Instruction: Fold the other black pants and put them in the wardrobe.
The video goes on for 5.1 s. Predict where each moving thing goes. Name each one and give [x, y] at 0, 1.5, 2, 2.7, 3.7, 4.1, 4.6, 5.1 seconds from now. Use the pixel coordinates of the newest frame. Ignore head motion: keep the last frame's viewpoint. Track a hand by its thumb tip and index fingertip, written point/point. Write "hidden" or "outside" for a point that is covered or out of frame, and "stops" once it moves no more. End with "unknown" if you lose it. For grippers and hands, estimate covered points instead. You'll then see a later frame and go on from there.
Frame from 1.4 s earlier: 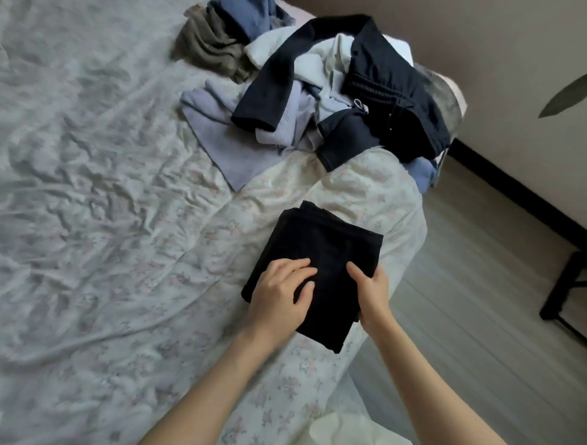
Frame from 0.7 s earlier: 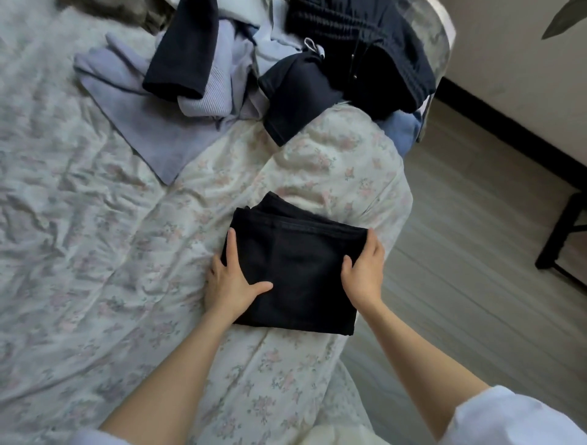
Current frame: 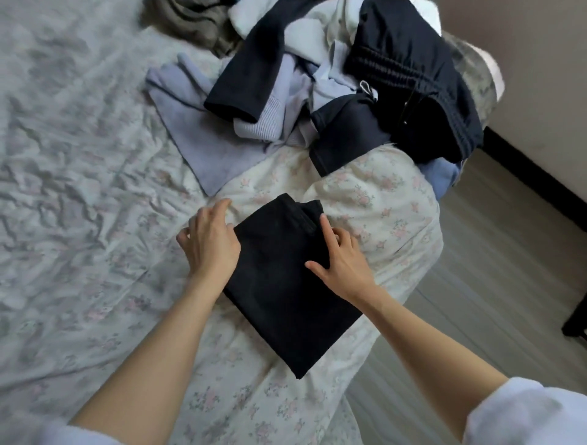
black pants: [290, 280] [266, 295] [279, 282] [226, 270] hidden hidden hidden hidden
left hand: [230, 223]/[226, 197] [223, 300]/[195, 272] [260, 293]/[222, 291] [208, 278]/[137, 261] unknown
right hand: [306, 259]/[325, 212] [285, 277]/[283, 246] [305, 260]/[322, 226] [258, 245]/[262, 201] unknown

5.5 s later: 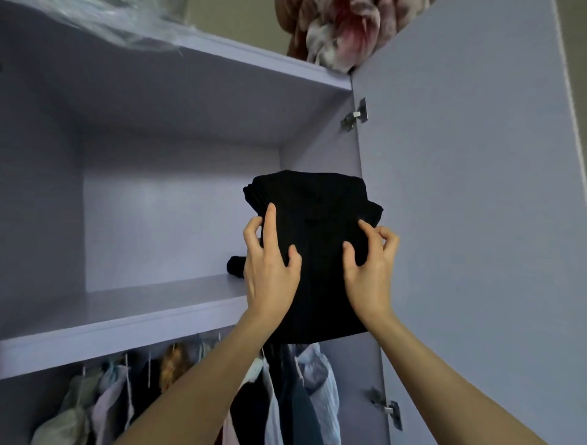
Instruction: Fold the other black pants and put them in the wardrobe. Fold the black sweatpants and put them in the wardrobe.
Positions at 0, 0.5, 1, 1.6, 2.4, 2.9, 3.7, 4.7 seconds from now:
black pants: [316, 255] [268, 220] [268, 244] [269, 259] [274, 265] hidden hidden hidden
left hand: [292, 246]/[270, 206] [250, 208]/[234, 185] [249, 229]/[241, 219] [256, 254]/[249, 248] [378, 334]/[381, 321] unknown
right hand: [348, 244]/[361, 221] [287, 205]/[292, 191] [277, 224]/[278, 218] [273, 251]/[271, 247] [416, 349]/[405, 338] unknown

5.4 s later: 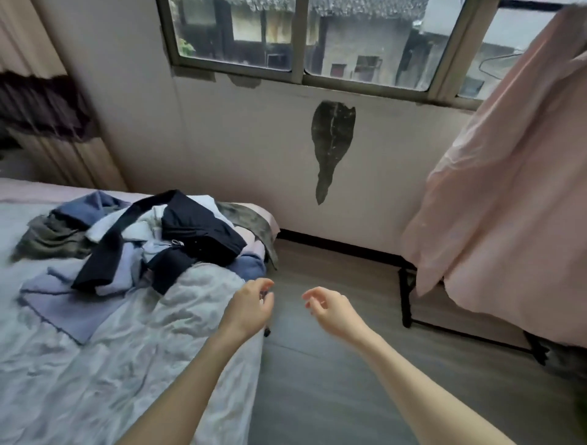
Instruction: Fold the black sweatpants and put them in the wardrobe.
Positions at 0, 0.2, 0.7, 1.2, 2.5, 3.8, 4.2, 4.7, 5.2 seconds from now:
black drawstring sweatpants: [191, 231] [191, 231] [191, 231] [193, 230] [254, 199] [351, 392] [451, 342] [501, 313] [475, 318]
left hand: [268, 294]/[272, 283] [249, 268]/[251, 262] [215, 247]/[213, 244] [199, 259]/[195, 254] [245, 168]/[240, 161] [400, 407]/[394, 387] [511, 314]/[499, 297] [518, 235]/[523, 253] [519, 219]/[550, 231]
right hand: [313, 299]/[302, 299] [292, 263]/[284, 262] [252, 250]/[238, 235] [227, 238]/[224, 236] [295, 146]/[290, 141] [470, 356]/[469, 362] outside outside outside

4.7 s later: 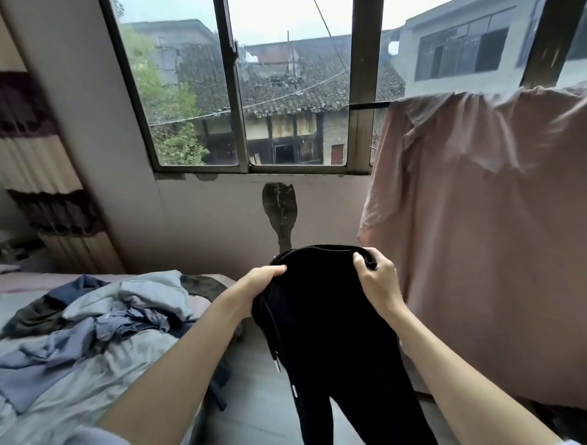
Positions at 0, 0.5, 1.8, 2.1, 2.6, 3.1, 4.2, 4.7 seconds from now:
black drawstring sweatpants: [339, 344] [305, 347] [123, 301] [45, 310] outside outside [27, 405] [34, 411]
left hand: [286, 270]/[292, 283] [267, 257]/[287, 263] [78, 243]/[84, 235] outside/[1, 253] outside outside outside outside
right hand: [355, 254]/[351, 255] [284, 273]/[280, 256] [111, 219]/[109, 196] [35, 229]/[39, 212] outside outside [76, 398]/[100, 393] [35, 389]/[47, 389]

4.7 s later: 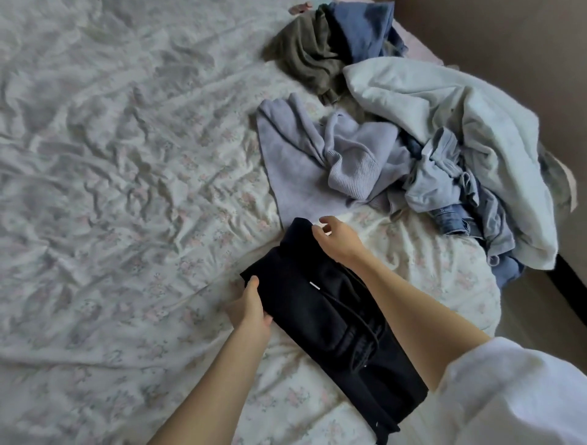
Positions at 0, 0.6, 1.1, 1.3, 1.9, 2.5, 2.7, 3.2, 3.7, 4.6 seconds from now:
black drawstring sweatpants: [335, 321] [331, 317] [334, 316] [334, 315] [329, 314] [337, 316] [342, 314] [321, 281] [278, 270] [335, 341]
left hand: [260, 276]/[263, 284] [256, 267]/[255, 274] [251, 275]/[245, 273] [250, 271]/[244, 264] [275, 278]/[260, 272] [278, 271]/[267, 253] [285, 268]/[283, 249] [248, 218]/[244, 203] [183, 174]/[155, 158] [323, 365]/[322, 351]
right hand: [313, 225]/[318, 222] [309, 227]/[316, 240] [318, 211]/[322, 208] [316, 218]/[314, 211] [349, 256]/[359, 262] [317, 238]/[282, 208] [317, 240]/[296, 225] [292, 163]/[275, 151] [242, 130]/[230, 119] [392, 360]/[377, 338]

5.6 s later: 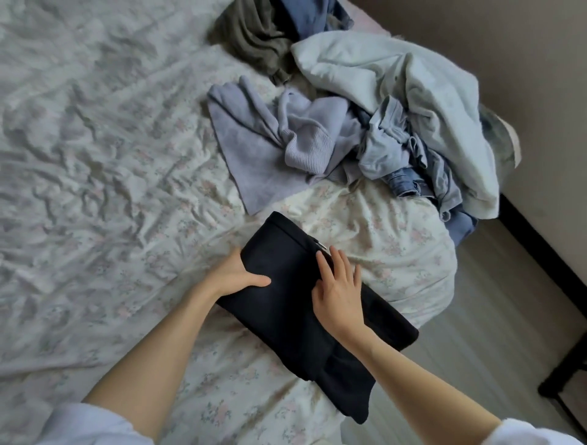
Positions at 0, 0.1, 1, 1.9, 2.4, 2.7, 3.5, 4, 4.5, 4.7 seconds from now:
black drawstring sweatpants: [307, 307] [307, 310] [302, 296] [298, 300] [297, 298] [301, 298] [291, 300] [288, 305] stops
left hand: [271, 281]/[254, 256] [268, 282]/[250, 257] [331, 349]/[327, 318] [238, 286]/[242, 305] [217, 296]/[227, 307] [228, 285]/[233, 303] [250, 309]/[255, 337] [240, 321]/[244, 337] [274, 313]/[261, 282] [256, 309]/[227, 285]
right hand: [319, 280]/[319, 250] [299, 280]/[301, 254] [355, 273]/[345, 274] [310, 252]/[318, 258] [331, 244]/[333, 262] [296, 226]/[305, 231] [321, 271]/[328, 267] [329, 262]/[334, 276] [301, 299]/[289, 273] [312, 293]/[306, 264]

